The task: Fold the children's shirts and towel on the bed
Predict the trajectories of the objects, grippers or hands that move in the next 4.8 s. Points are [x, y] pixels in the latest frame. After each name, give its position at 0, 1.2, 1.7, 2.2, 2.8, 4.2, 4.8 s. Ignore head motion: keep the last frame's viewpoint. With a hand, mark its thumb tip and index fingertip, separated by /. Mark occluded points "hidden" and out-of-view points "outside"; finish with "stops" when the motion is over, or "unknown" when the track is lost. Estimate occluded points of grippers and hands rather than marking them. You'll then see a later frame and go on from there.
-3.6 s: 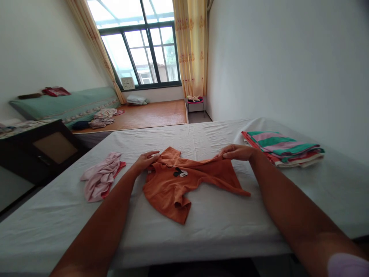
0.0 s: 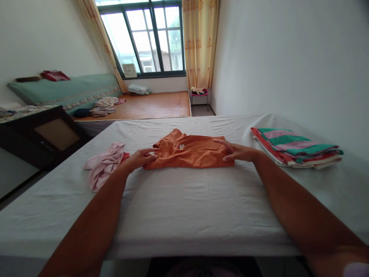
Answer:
orange T-shirt: [190, 153] [192, 159] [194, 158] [192, 159] [192, 159] [189, 159] [186, 163]
left hand: [159, 157]/[160, 153] [178, 162]/[182, 161] [190, 175]/[194, 177] [174, 160]/[174, 152] [170, 140]/[169, 139] [156, 147]/[159, 145] [144, 143]/[145, 145]
right hand: [227, 160]/[216, 143] [223, 155]/[220, 152] [220, 149]/[219, 148] [213, 153]/[212, 145] [215, 152]/[215, 145] [222, 143]/[219, 141] [211, 156]/[208, 154]

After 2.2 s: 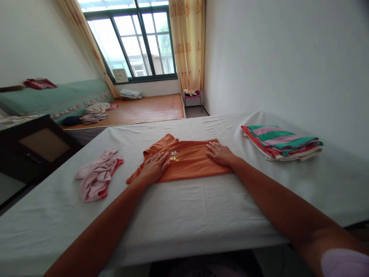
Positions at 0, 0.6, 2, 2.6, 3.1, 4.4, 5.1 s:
left hand: [169, 163]/[168, 156] [164, 143]/[163, 142] [149, 151]/[153, 149] [137, 148]/[139, 150] [147, 147]/[147, 145] [168, 160]/[167, 150] [159, 155]/[157, 148]
right hand: [206, 153]/[206, 146] [208, 152]/[208, 145] [215, 142]/[211, 141] [205, 156]/[201, 154] [209, 149]/[207, 149] [202, 161]/[195, 155] [201, 161]/[195, 153]

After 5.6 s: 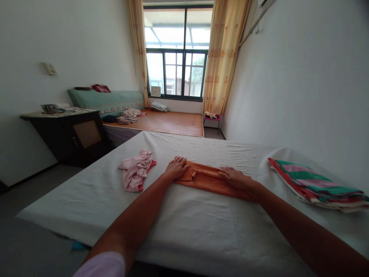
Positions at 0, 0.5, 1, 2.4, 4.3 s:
orange T-shirt: [206, 178] [210, 179] [211, 180] [189, 173] [329, 179]
left hand: [188, 166]/[187, 159] [187, 166]/[186, 160] [180, 160]/[182, 158] [177, 163]/[178, 157] [177, 162]/[179, 161]
right hand: [219, 175]/[217, 169] [237, 181]/[234, 175] [242, 179]/[246, 181] [200, 168]/[205, 160] [251, 167]/[250, 161]

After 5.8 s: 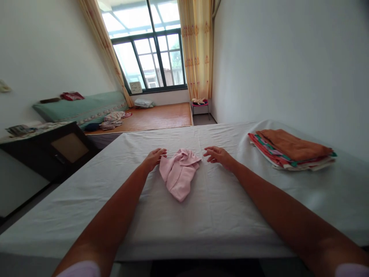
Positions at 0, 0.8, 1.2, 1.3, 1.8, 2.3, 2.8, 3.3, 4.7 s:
pink T-shirt with red collar: [179, 172] [193, 166] [194, 159] [195, 153] [196, 155] [192, 156] [186, 171] [187, 170] [188, 167]
left hand: [166, 149]/[167, 151] [164, 157]/[161, 157] [149, 139]/[149, 137] [147, 139]/[147, 134] [178, 167]/[180, 156] [160, 161]/[161, 161] [165, 156]/[165, 151] [165, 154]/[167, 153] [161, 165]/[163, 166]
right hand: [208, 151]/[205, 150] [225, 136]/[223, 138] [228, 132]/[225, 128] [226, 133]/[229, 125] [222, 177]/[209, 165] [225, 163]/[225, 166] [217, 166]/[205, 165] [224, 167]/[219, 168] [230, 162]/[230, 161]

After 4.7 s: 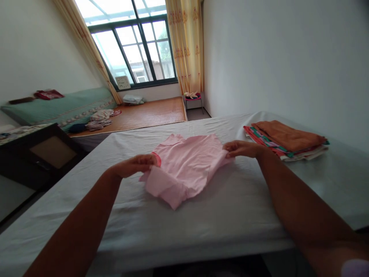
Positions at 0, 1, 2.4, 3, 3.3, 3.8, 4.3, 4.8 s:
pink T-shirt with red collar: [184, 166] [188, 160] [189, 158] [184, 161] [181, 162] [183, 163] [189, 162] [189, 163]
left hand: [154, 167]/[157, 168] [152, 170]/[157, 165] [167, 164]/[166, 156] [165, 164]/[165, 157] [165, 164]/[164, 157] [156, 161]/[159, 146] [155, 157]/[161, 154] [163, 168]/[167, 168]
right hand: [228, 159]/[228, 157] [227, 161]/[234, 160] [211, 156]/[209, 149] [184, 140]/[187, 137] [179, 144]/[182, 141] [184, 145]/[180, 143] [208, 145]/[205, 144] [231, 152]/[223, 154]

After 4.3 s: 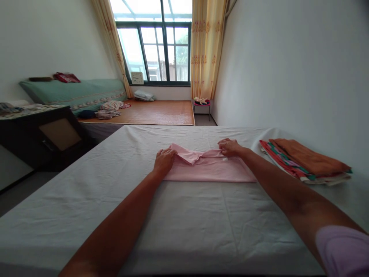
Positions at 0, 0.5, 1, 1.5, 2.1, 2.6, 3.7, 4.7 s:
pink T-shirt with red collar: [205, 166] [207, 168] [203, 169] [204, 169] [205, 168] [204, 169] [205, 168] [184, 167]
left hand: [173, 155]/[178, 154] [183, 168]/[186, 169] [183, 161]/[183, 164] [190, 165]/[190, 158] [166, 154]/[166, 150] [171, 157]/[172, 152] [176, 162]/[176, 155] [167, 150]/[169, 152]
right hand: [224, 152]/[221, 151] [250, 163]/[240, 164] [201, 169]/[198, 166] [209, 162]/[205, 156] [229, 157]/[225, 153] [228, 157]/[225, 153] [234, 163]/[239, 162] [177, 151]/[179, 142]

